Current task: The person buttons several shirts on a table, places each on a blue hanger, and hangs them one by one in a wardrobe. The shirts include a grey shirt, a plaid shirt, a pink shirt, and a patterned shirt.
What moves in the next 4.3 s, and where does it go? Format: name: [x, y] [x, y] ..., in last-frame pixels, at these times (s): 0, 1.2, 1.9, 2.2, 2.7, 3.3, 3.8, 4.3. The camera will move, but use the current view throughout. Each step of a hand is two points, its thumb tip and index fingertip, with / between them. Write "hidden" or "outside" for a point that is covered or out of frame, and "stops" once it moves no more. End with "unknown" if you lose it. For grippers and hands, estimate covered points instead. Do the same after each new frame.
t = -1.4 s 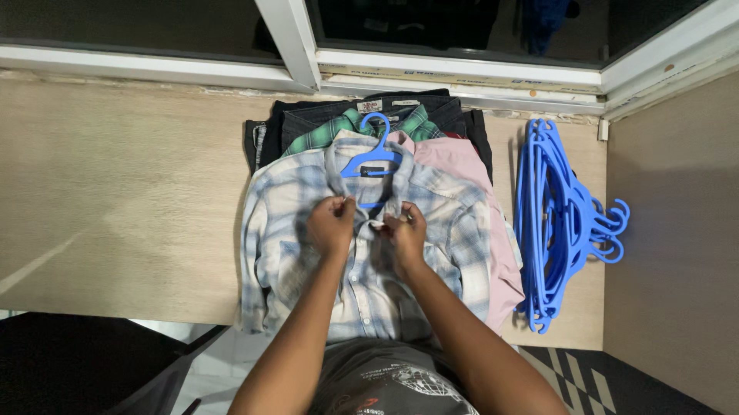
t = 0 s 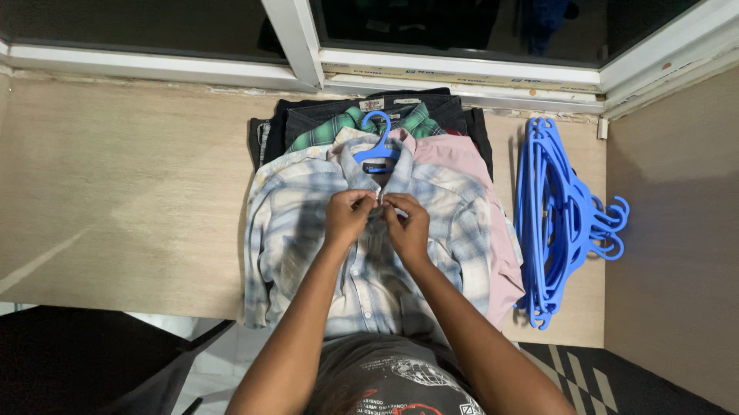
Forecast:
blue and white plaid shirt: [372, 256] [368, 245] [372, 223] [372, 234] hidden hidden hidden hidden
blue plastic hanger: [378, 151] [378, 146] [384, 114] [368, 51] hidden hidden hidden hidden
left hand: [372, 198]/[375, 196] [365, 170]/[356, 162] [364, 132]/[360, 114] [334, 61]/[327, 49] unknown
right hand: [387, 204]/[382, 198] [402, 206]/[405, 207] [449, 189]/[452, 185] [453, 140]/[501, 86] unknown

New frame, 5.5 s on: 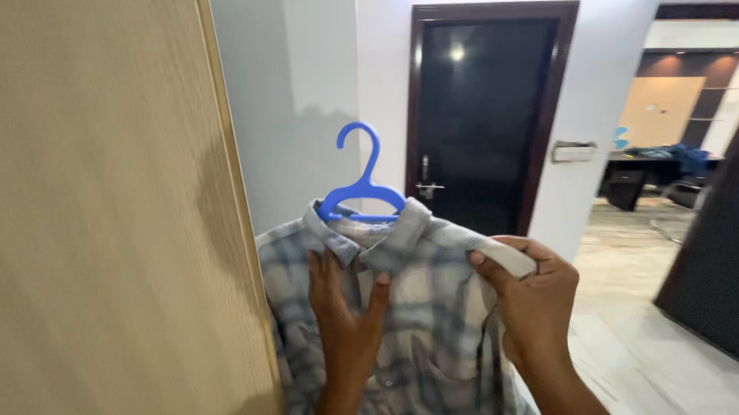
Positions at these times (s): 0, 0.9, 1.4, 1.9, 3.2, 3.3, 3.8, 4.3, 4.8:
blue and white plaid shirt: [398, 323] [256, 276] [131, 177] outside outside outside [27, 195] stops
blue plastic hanger: [363, 189] [221, 167] outside outside outside outside outside hidden hidden
left hand: [387, 278]/[327, 245] [237, 248]/[153, 259] [70, 95]/outside outside outside outside outside [89, 230]/[62, 225] [150, 352]/[128, 349]
right hand: [474, 259]/[485, 245] [304, 204]/[294, 189] [131, 15]/[126, 9] outside outside outside [3, 97]/outside [107, 239]/[96, 236] [171, 344]/[156, 345]

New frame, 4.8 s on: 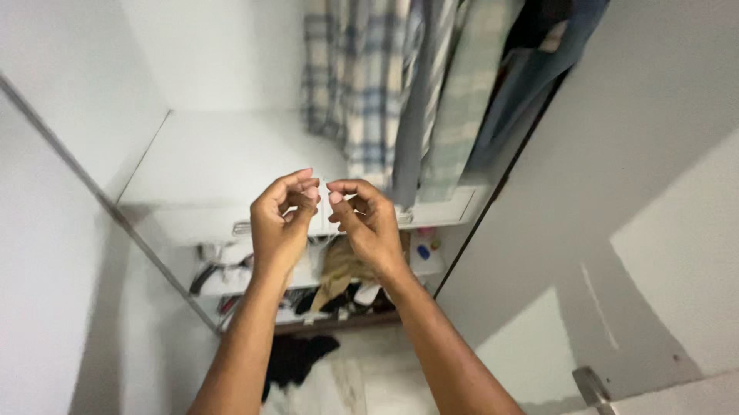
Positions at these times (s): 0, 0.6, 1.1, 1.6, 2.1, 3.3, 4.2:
pink shirt: hidden outside outside outside outside outside [122, 211]
left hand: [317, 190]/[313, 172] [200, 359]/[206, 334] outside outside outside [19, 166]/[23, 164] [110, 185]/[112, 182]
right hand: [330, 200]/[327, 189] [234, 371]/[223, 372] outside outside outside [36, 171]/[38, 172] [126, 190]/[126, 178]

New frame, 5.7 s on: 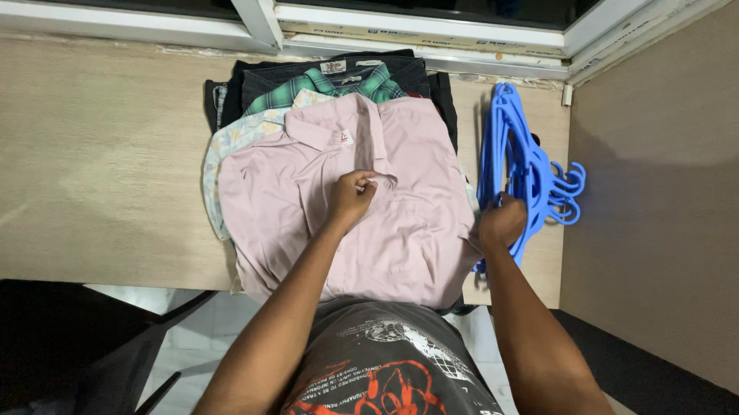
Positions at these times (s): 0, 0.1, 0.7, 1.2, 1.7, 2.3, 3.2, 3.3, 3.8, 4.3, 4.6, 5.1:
pink shirt: [352, 207] [352, 208] [355, 210] [355, 210] [357, 214] [361, 236] [353, 239] [353, 240] [349, 239] [352, 215] stops
blue plastic hanger: [522, 179] [523, 185] [375, 123] [262, 154] [253, 162] [318, 166] [352, 171] [351, 113] stops
left hand: [374, 184]/[372, 175] [374, 185]/[373, 175] [354, 159]/[353, 152] [265, 180]/[269, 178] [257, 189]/[260, 187] [314, 192]/[316, 189] [283, 199]/[253, 189] [271, 199]/[243, 198] [317, 176]/[307, 161] [329, 212]/[331, 207] [330, 211]/[332, 209] [339, 215]/[335, 215]
right hand: [492, 204]/[500, 197] [498, 205]/[503, 200] [399, 175]/[390, 162] [367, 178]/[362, 164] [383, 197]/[392, 167] [412, 185]/[403, 182] [410, 205]/[418, 190] [412, 204]/[418, 190] [383, 199]/[380, 172] [347, 216]/[347, 213] [334, 223]/[343, 221] [354, 221]/[350, 221]

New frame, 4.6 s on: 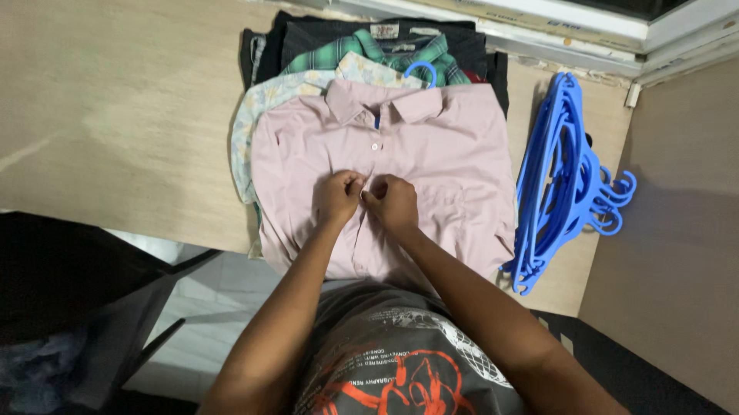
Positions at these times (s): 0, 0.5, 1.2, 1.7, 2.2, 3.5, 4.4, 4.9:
left hand: [360, 183]/[361, 181] [369, 188]/[366, 188] [378, 192]/[375, 192] [379, 195]/[378, 194] [376, 193]/[373, 199] [367, 158]/[369, 154] [378, 163]/[378, 163] [378, 162]/[379, 161]
right hand: [366, 196]/[375, 194] [384, 195]/[381, 195] [386, 195]/[382, 196] [386, 196]/[383, 197] [388, 198]/[380, 201] [374, 160]/[382, 158] [391, 166]/[388, 167] [389, 168]/[385, 168]

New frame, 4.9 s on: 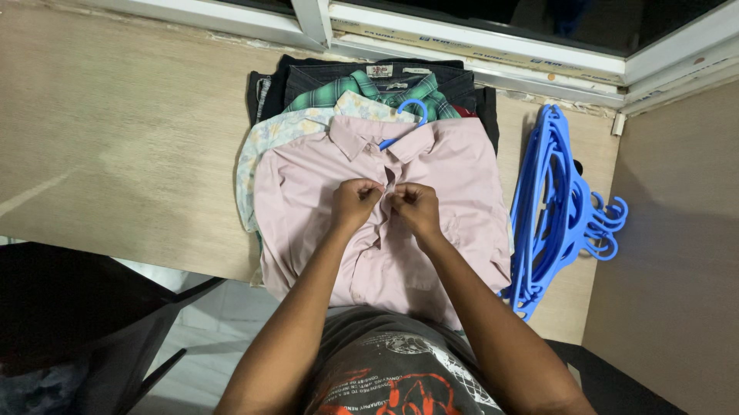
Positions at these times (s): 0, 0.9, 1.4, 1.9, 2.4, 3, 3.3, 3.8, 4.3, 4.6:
left hand: [381, 189]/[381, 188] [387, 184]/[382, 188] [383, 186]/[381, 194] [382, 186]/[380, 194] [378, 174]/[377, 167] [384, 170]/[380, 167] [385, 167]/[382, 159] [392, 164]/[391, 165] [392, 174]/[394, 175] [395, 173]/[399, 178]
right hand: [392, 195]/[388, 196] [390, 193]/[388, 197] [390, 192]/[388, 197] [393, 192]/[391, 195] [402, 182]/[403, 178] [395, 152]/[406, 172] [403, 159]/[407, 170] [405, 176]/[413, 183] stops

